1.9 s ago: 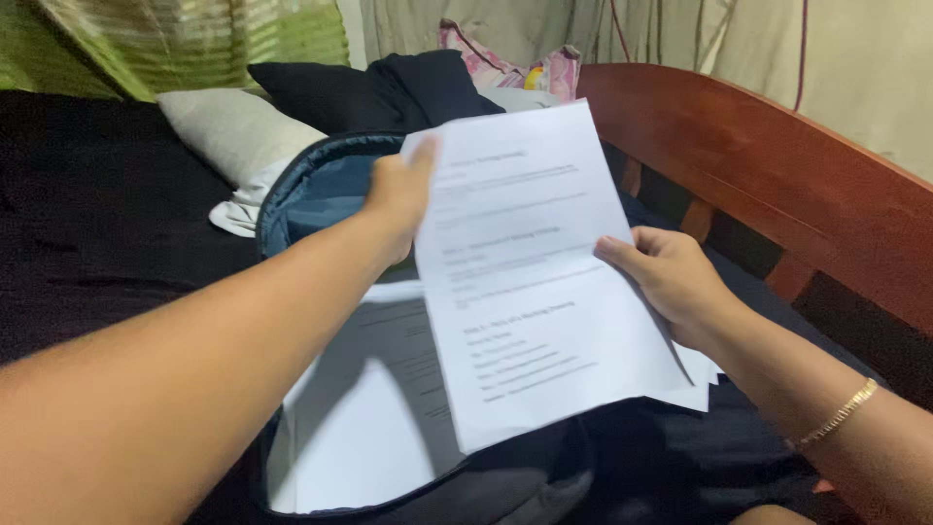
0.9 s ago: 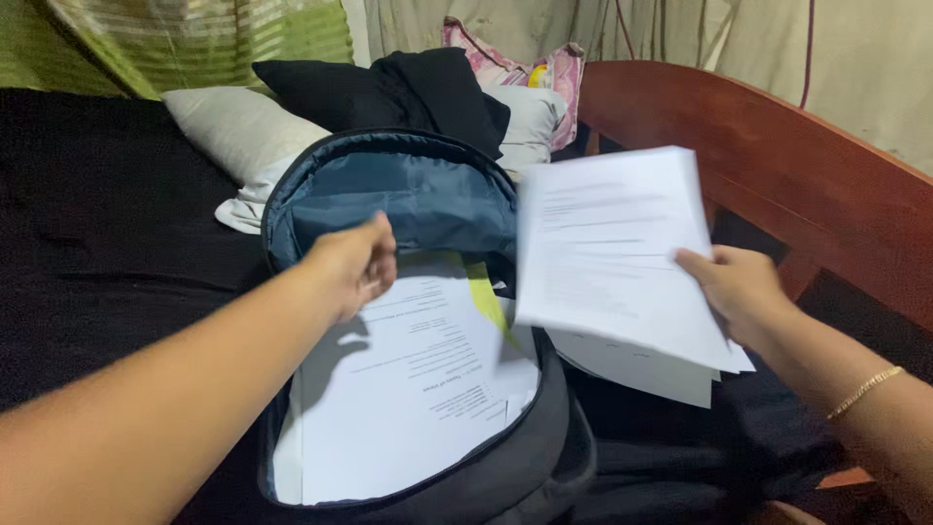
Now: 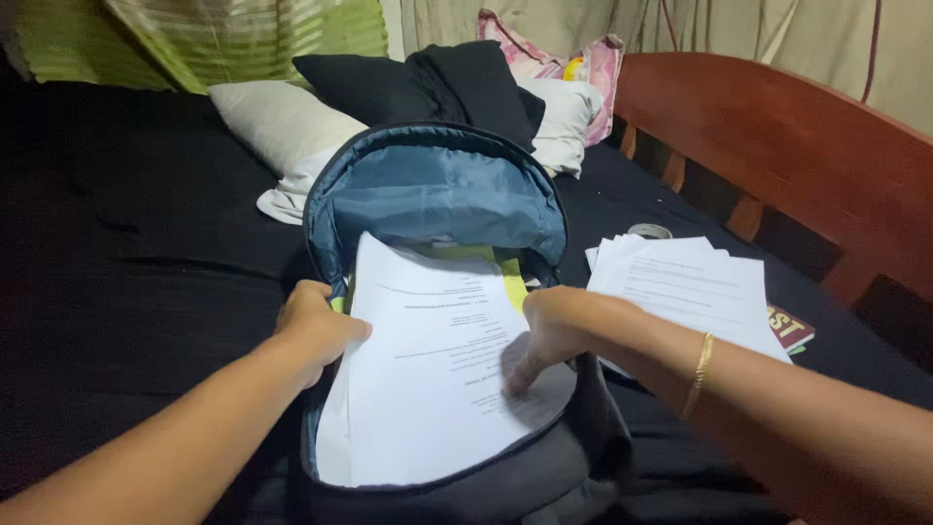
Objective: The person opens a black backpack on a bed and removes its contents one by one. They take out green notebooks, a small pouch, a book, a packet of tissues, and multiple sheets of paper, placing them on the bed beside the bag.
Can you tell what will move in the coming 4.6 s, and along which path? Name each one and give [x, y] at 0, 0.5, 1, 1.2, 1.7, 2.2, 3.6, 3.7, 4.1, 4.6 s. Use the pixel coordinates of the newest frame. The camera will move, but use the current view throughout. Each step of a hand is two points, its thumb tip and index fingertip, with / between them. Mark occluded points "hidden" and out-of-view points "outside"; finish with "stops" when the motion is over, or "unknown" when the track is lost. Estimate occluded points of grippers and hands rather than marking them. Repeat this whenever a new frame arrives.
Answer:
printed white sheets: [437, 362] [484, 331] [470, 202] [476, 240] [466, 240] [532, 226] [692, 353] stops
handwritten white sheet: hidden [428, 428] [428, 428] [428, 428] [428, 428] [428, 428] [398, 250] [450, 210] [471, 270] [476, 325]
left hand: [370, 331]/[334, 296] [449, 279]/[462, 193] [408, 117]/[407, 125] [388, 179]/[398, 188] [378, 220]/[392, 228] [425, 207]/[421, 214] [296, 227]/[319, 233] [345, 238]/[360, 244] [500, 281]/[516, 293] [488, 339]/[468, 265]
right hand: [517, 383]/[551, 339] [532, 266]/[528, 266] [627, 140]/[578, 177] [565, 218]/[548, 215] [577, 219]/[571, 222] [604, 223]/[605, 216] [523, 276]/[525, 299] [576, 214]/[571, 231] [583, 237]/[573, 243] [626, 250]/[625, 278]

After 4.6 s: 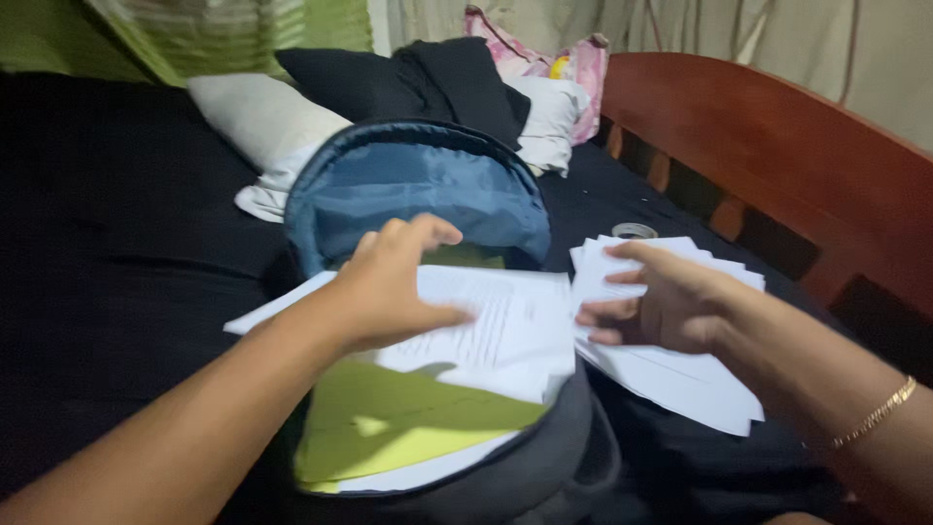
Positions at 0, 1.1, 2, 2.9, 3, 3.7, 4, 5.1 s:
handwritten white sheet: [459, 324] [448, 191] [660, 318] [656, 292] stops
yellow sheet with white sheet behind it: [408, 408] [408, 408] [418, 363] [412, 364] [411, 364] [417, 356] [414, 322] [418, 340]
left hand: [474, 338]/[454, 264] [354, 39]/[361, 53] [355, 360]/[326, 362] [346, 354]/[334, 366] [347, 354]/[339, 367] [342, 343]/[357, 366] [348, 334]/[362, 352] [422, 298]/[423, 301]
right hand: [611, 248]/[611, 277] [578, 194]/[554, 205] [710, 310]/[740, 293] [506, 338]/[531, 350] [497, 341]/[519, 346] [510, 328]/[511, 334] [511, 314]/[509, 331] [498, 267]/[496, 283]

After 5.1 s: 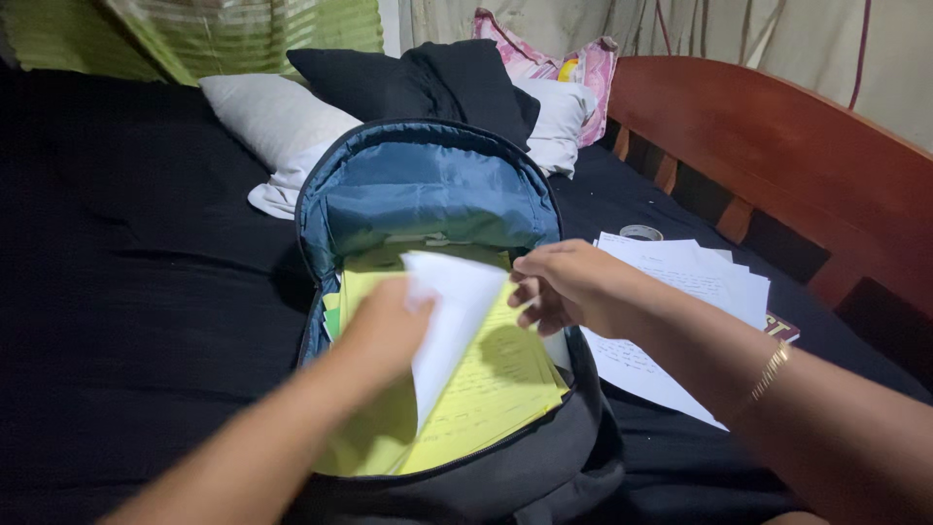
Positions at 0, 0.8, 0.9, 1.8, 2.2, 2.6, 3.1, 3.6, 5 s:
yellow sheet with white sheet behind it: [437, 335] [576, 222] [590, 246] [708, 332] [708, 332] [708, 332] [708, 332] [688, 339] [669, 340]
handwritten yellow sheets: [503, 386] [503, 386] [503, 386] [503, 386] [426, 341] [432, 339] [429, 335] stops
left hand: [437, 296]/[438, 299] [473, 198]/[455, 202] [485, 235]/[479, 238] [523, 426]/[514, 377] [511, 462]/[507, 381] [451, 323]/[445, 323] [481, 401]/[485, 389] [492, 411]/[490, 400] [498, 440]/[486, 392]
right hand: [513, 267]/[510, 283] [625, 229]/[606, 213] [641, 237]/[622, 227] [662, 274]/[659, 250] [563, 387]/[543, 362] [553, 427]/[517, 345] [561, 366]/[552, 336] [726, 348]/[758, 350] [700, 341]/[746, 340]

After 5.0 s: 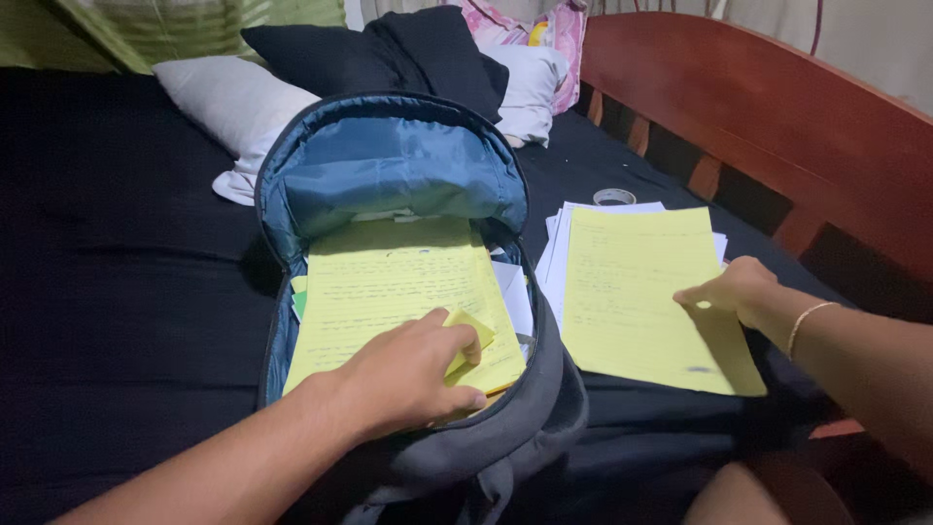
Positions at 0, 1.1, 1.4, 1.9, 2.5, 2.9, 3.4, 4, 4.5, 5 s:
yellow sheet with white sheet behind it: [649, 299] [674, 239] [655, 288] [657, 315] stops
handwritten yellow sheets: [401, 309] [394, 314] [397, 316] [400, 326] [397, 319] [393, 311] [430, 234] [470, 183] [574, 208] [696, 193]
left hand: [479, 407]/[466, 362] [466, 372]/[464, 354] [465, 377]/[461, 361] [457, 377]/[447, 343] [450, 398]/[417, 326] [431, 346]/[425, 335] [401, 218]/[387, 168] [446, 171]/[436, 140] [594, 193]/[612, 164] [611, 130]/[615, 139]
right hand: [681, 299]/[726, 294] [662, 254]/[662, 242] [600, 295]/[614, 293] [565, 255]/[567, 253] [509, 401]/[487, 382] [477, 295]/[472, 280] [514, 216]/[503, 197] [577, 173]/[612, 152] [629, 157]/[598, 154] [778, 122]/[741, 135]

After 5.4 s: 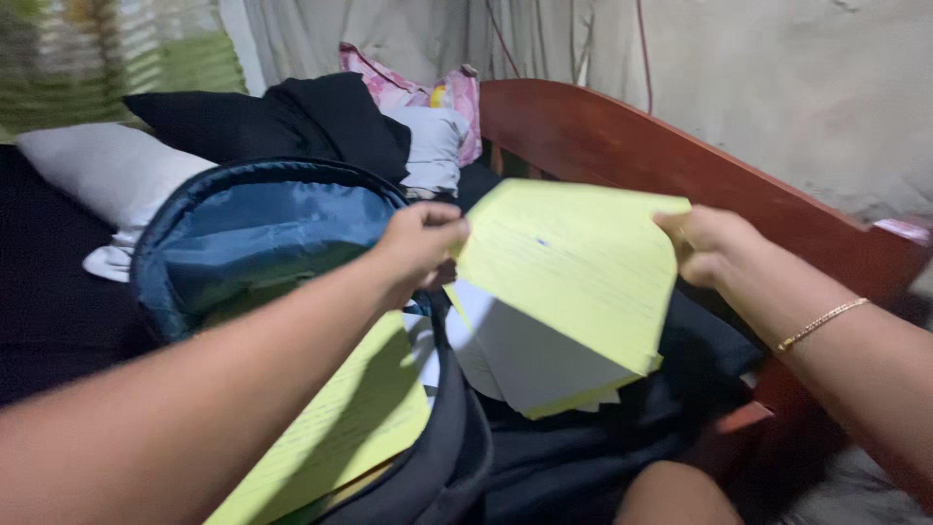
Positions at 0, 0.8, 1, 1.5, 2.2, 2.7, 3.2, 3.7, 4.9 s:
handwritten yellow sheets: [576, 265] [547, 344] [547, 344] [547, 344] [547, 344] [547, 344] hidden hidden hidden
yellow lined paper pad: [343, 416] [293, 370] [288, 382] [264, 364] [244, 328] [454, 257] [577, 341] [591, 409] [591, 409]
green booklet with seal: hidden [277, 483] [277, 483] [277, 483] [277, 483] [277, 483] [304, 433] [295, 431] [559, 297]
left hand: [463, 232]/[459, 224] [370, 416]/[357, 406] [347, 386]/[337, 384] [302, 385]/[308, 366] [320, 212]/[354, 216] [256, 256]/[271, 259] [301, 429]/[239, 394] [229, 406]/[180, 378] [238, 403]/[185, 356]
right hand: [647, 222]/[642, 225] [508, 306]/[517, 238] [442, 318]/[433, 278] [398, 316]/[404, 312] [329, 390]/[374, 271] [539, 241]/[535, 237] [625, 319]/[630, 318] [552, 299]/[563, 253] [611, 262]/[605, 263]

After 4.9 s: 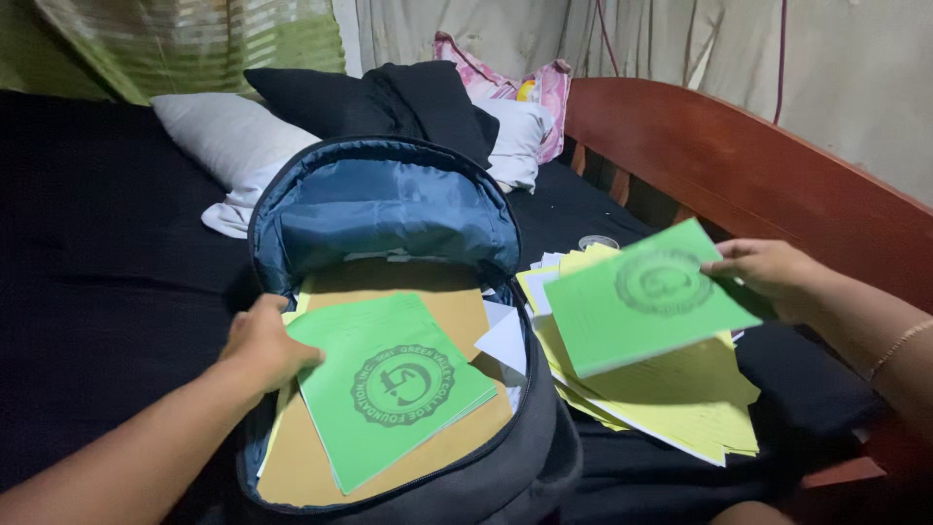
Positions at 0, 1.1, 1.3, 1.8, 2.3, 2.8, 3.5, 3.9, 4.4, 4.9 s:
green booklet with seal: [649, 296] [650, 367] stops
green booklet with seal: [388, 382] [458, 231] [481, 218] [570, 190] [610, 175] [615, 236] [602, 316] [652, 312] stops
green booklet with seal: hidden [397, 378] [397, 378] [391, 374] [369, 379] [364, 379] [328, 383] [394, 277] [434, 257] [450, 215]
left hand: [326, 353]/[284, 303] [336, 253]/[350, 246] [343, 282]/[339, 282] [361, 363]/[308, 316] [340, 366]/[290, 321] [335, 369]/[283, 325] [273, 334]/[259, 319] [335, 254]/[342, 239] [375, 236]/[375, 233] [381, 246]/[387, 237]
right hand: [706, 267]/[697, 268] [529, 262]/[514, 254] [557, 235]/[543, 222] [637, 208]/[626, 198] [670, 195]/[657, 185] [666, 246]/[651, 242] [649, 303]/[679, 291] [544, 279]/[535, 265] [523, 289]/[525, 270] [539, 250]/[538, 245]

